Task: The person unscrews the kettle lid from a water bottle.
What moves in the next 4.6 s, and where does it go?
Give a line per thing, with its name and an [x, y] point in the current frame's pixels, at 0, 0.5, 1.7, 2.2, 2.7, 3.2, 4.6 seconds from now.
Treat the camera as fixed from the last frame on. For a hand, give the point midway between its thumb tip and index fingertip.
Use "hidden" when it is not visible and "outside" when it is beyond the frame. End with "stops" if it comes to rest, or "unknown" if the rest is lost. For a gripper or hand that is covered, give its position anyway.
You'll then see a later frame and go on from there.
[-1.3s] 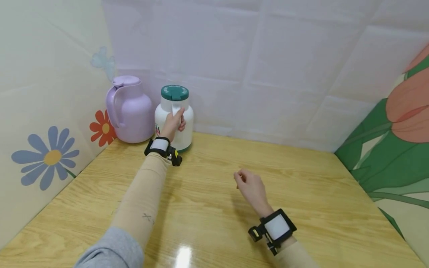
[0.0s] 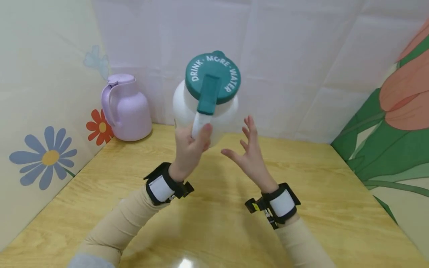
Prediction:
white thermos kettle: [204, 110] [231, 154] [229, 170] stops
green and white kettle lid: [212, 77] [249, 120] [236, 131] stops
left hand: [217, 135] [253, 182] [250, 173] [250, 170] [249, 171] stops
right hand: [245, 133] [259, 160] [254, 167] [256, 163] [239, 142] [244, 141] [253, 140]

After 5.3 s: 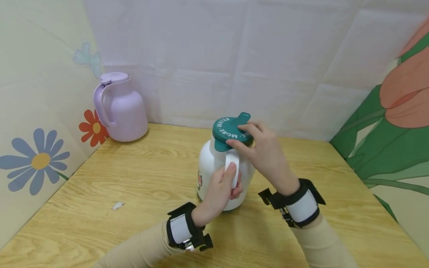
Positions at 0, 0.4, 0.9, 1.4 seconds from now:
left hand: [246, 173] [246, 172] [238, 175] [212, 121]
right hand: [243, 135] [248, 134] [264, 128] [235, 169]

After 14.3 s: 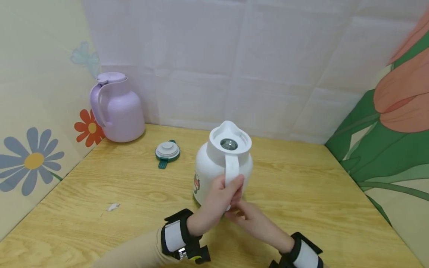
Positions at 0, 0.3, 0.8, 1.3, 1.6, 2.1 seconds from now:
white thermos kettle: [223, 171] [222, 173] [229, 177] [234, 162] [231, 136] hidden
left hand: [249, 186] [247, 201] [250, 219] [246, 215] [240, 193] unknown
right hand: [233, 212] [231, 217] [238, 226] [238, 214] [232, 188] unknown

